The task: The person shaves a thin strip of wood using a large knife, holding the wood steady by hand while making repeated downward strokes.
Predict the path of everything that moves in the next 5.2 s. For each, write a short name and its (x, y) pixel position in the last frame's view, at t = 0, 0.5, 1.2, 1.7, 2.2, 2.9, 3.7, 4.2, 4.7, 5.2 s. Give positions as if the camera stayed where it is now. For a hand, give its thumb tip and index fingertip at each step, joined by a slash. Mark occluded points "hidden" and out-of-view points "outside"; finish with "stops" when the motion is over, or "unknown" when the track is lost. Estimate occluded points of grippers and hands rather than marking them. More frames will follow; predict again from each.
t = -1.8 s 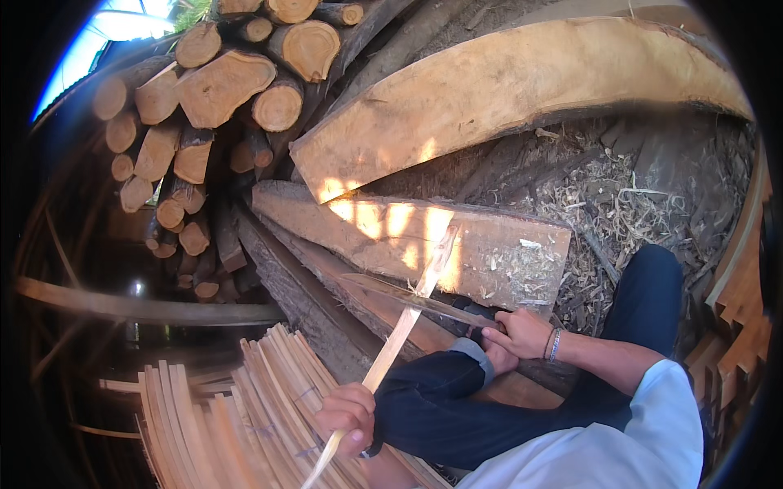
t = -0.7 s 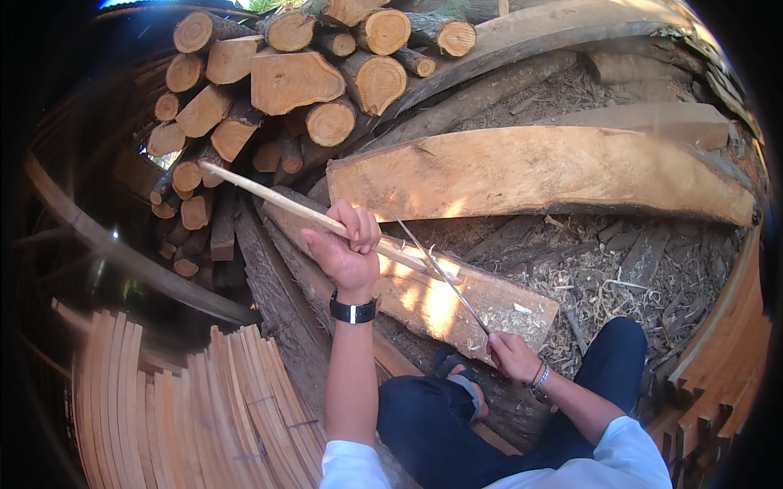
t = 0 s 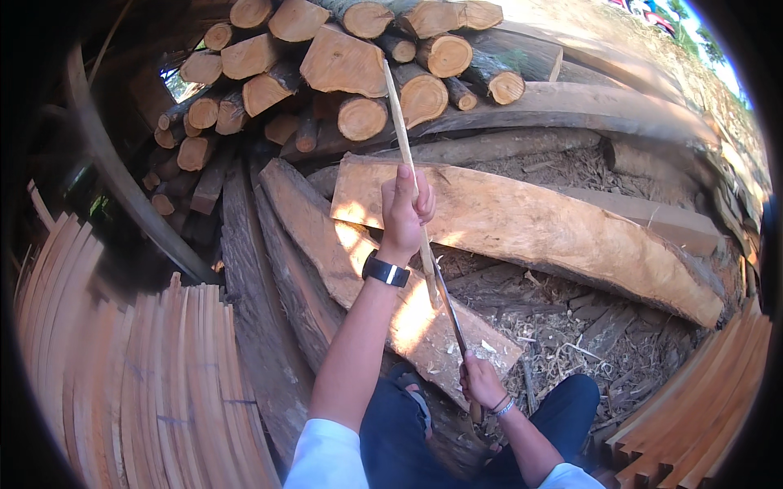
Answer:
thin pale wood strip: (412, 186) (402, 185) (392, 192) (393, 186) (390, 191) (393, 197) (382, 200) (379, 201) (379, 208) (341, 343)
large knife with wooden handle: (453, 318) (452, 316) (452, 313) (449, 326) (446, 320) (443, 325) (460, 289) (435, 321) (433, 321) (412, 355)
left hand: (395, 166)/(415, 209) (383, 163)/(405, 208) (371, 166)/(395, 210) (375, 171)/(399, 214) (372, 169)/(396, 213) (372, 176)/(396, 217) (359, 174)/(386, 215) (352, 175)/(380, 214) (354, 191)/(385, 228) (243, 374)/(297, 362)
right hand: (471, 351)/(466, 380) (472, 346)/(465, 376) (475, 341)/(465, 370) (460, 352)/(461, 379) (462, 349)/(461, 377) (452, 359)/(450, 374) (471, 344)/(459, 371) (451, 367)/(444, 381) (445, 374)/(446, 388) (447, 397)/(459, 397)

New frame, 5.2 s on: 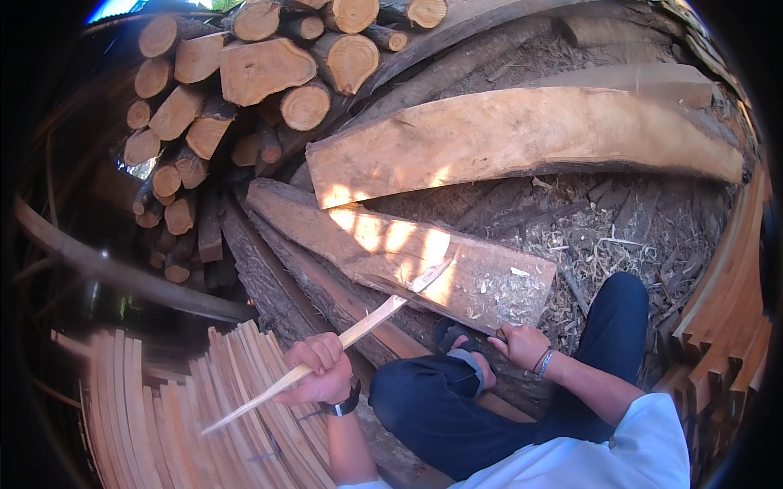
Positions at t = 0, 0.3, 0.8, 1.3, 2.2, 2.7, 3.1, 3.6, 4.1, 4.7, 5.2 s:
thin pale wood strip: (346, 339) (359, 359) (402, 349) (394, 342) (349, 335) (347, 327) (353, 323) (338, 305) (309, 269) (317, 248) (317, 268)
large knife with wooden handle: (440, 312) (440, 320) (456, 335) (450, 345) (435, 330) (420, 323) (432, 301) (419, 304) (426, 277) (418, 272) (433, 279)
left hand: (267, 403)/(314, 372) (297, 438)/(332, 401) (385, 440)/(372, 426) (351, 430)/(350, 428) (318, 357)/(329, 369) (270, 384)/(320, 359) (273, 387)/(325, 355) (254, 349)/(311, 327) (191, 284)/(244, 255) (175, 235)/(248, 245) (164, 267)/(236, 267)
right hand: (488, 343)/(503, 338) (489, 354)/(505, 350) (489, 370)/(498, 366) (490, 356)/(496, 354) (477, 365)/(489, 364) (462, 350)/(473, 355) (468, 338)/(476, 359) (458, 344)/(469, 358) (469, 327)/(470, 340) (461, 327)/(466, 341) (466, 319)/(470, 341)

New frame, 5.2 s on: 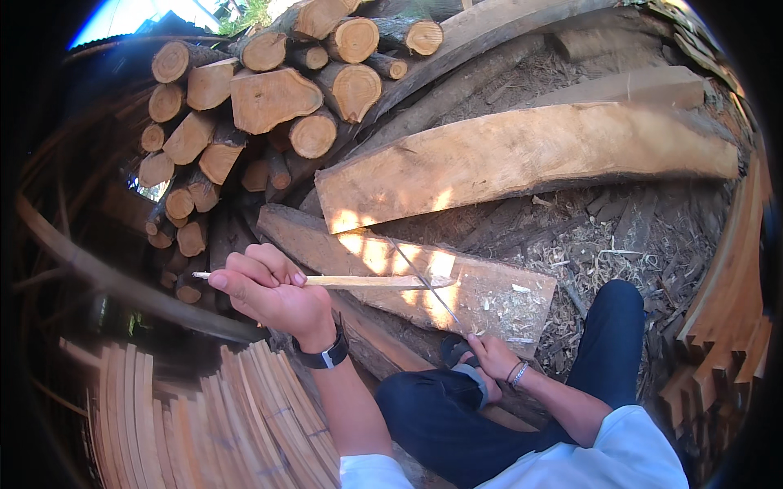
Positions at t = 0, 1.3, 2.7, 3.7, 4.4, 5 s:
thin pale wood strip: (330, 281) (351, 287) stops
large knife with wooden handle: (438, 297) (443, 311) (414, 311) (442, 310) (460, 304) (431, 291)
left hand: (201, 277)/(263, 280) (204, 298)/(267, 297) (196, 306)/(256, 304) (195, 298)/(253, 300) (190, 302)/(245, 303) (188, 307)/(242, 308)
right hand: (469, 334)/(475, 355) (462, 338)/(463, 365) (448, 360)/(463, 358) (468, 341)/(471, 364) (482, 339)/(486, 356) (465, 343)/(470, 350)

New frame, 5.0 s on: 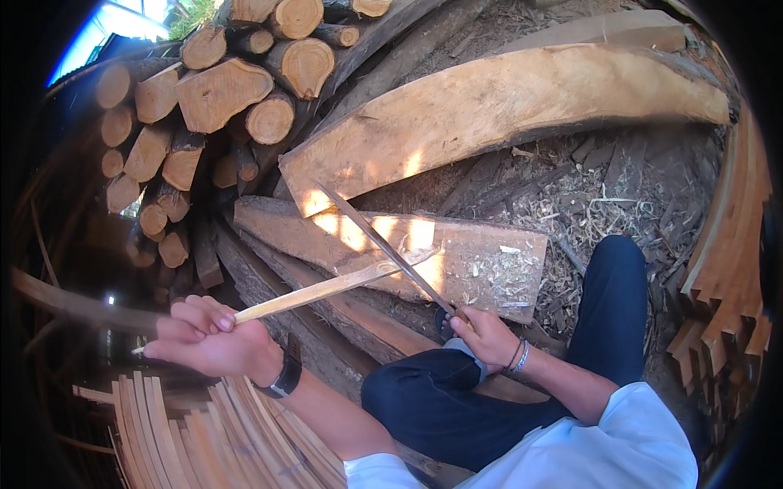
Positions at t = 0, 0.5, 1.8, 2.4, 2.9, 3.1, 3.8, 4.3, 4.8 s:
thin pale wood strip: (300, 297) (298, 299) (281, 308) (289, 305) (293, 303) (289, 305) (289, 305) (283, 271) (317, 183)
large knife with wooden handle: (407, 269) (415, 284) (444, 271) (418, 286) (427, 287) (408, 288) (443, 261) (470, 267) (500, 261)
left hand: (144, 353)/(194, 340) (143, 351)/(193, 339) (149, 353)/(197, 339) (145, 349)/(194, 339) (145, 349)/(192, 338) (145, 352)/(192, 340) (145, 351)/(192, 339) (276, 246)/(283, 249) (367, 207)/(360, 215)
right hand: (451, 322)/(459, 326) (451, 316)/(458, 338) (468, 293)/(468, 326) (453, 324)/(462, 336) (456, 313)/(461, 340) (440, 328)/(453, 342) (469, 307)/(481, 312) (494, 315)/(509, 314) (509, 305)/(524, 306)

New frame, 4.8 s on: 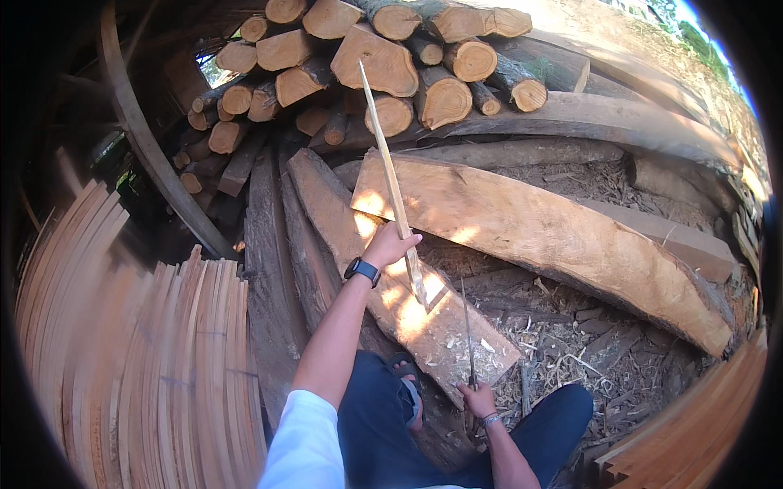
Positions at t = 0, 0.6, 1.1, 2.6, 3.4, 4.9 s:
thin pale wood strip: (395, 193) (376, 230) (374, 239) (380, 185) (325, 243) (369, 331)
large knife with wooden handle: (470, 348) (460, 346) (457, 345) (474, 341) (464, 338) (394, 340)
left hand: (416, 238)/(404, 239) (393, 221)/(382, 257) (369, 216)/(376, 251) (398, 222)/(399, 231) (264, 176)/(299, 207) (346, 358)/(344, 378)
right hand: (455, 385)/(465, 393) (454, 384)/(462, 391) (452, 382)/(458, 391) (458, 378)/(465, 389) (452, 382)/(459, 388) (429, 406)/(443, 403)

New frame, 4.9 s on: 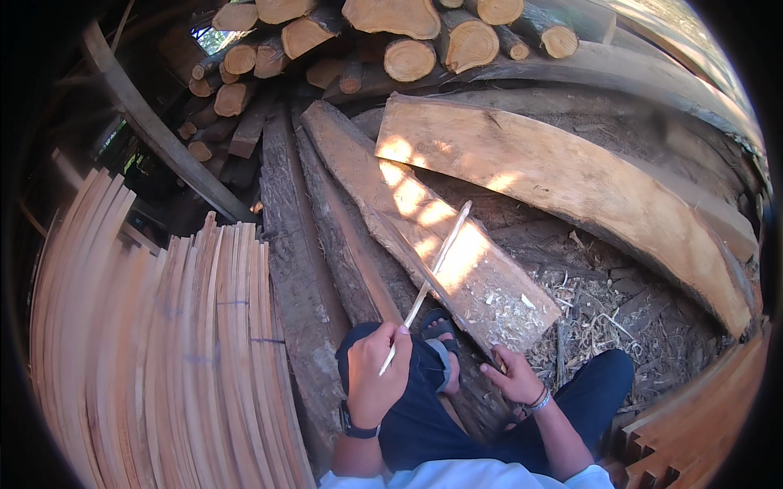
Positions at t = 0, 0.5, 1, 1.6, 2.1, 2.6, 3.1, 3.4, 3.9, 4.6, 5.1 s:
large knife with wooden handle: (443, 297) (425, 312) (435, 304) (442, 297) (418, 310) (449, 296) (467, 293) (479, 287) (439, 304) (448, 295) (465, 284)
left hand: (399, 324)/(395, 346) (376, 327)/(379, 349) (373, 329)/(376, 353) (372, 330)/(375, 355) (368, 331)/(372, 355) (382, 332)/(380, 356) (395, 333)/(388, 353) (392, 333)/(386, 355) (382, 330)/(380, 352) (371, 332)/(371, 355) (375, 330)/(373, 353)
right hand: (480, 370)/(494, 367) (473, 367)/(482, 374) (479, 367)/(487, 378) (482, 356)/(491, 369) (481, 363)/(490, 375) (492, 347)/(502, 363) (505, 336)/(516, 354) (507, 331)/(516, 348) (494, 350)/(501, 363) (495, 332)/(504, 348) (495, 328)/(505, 344)

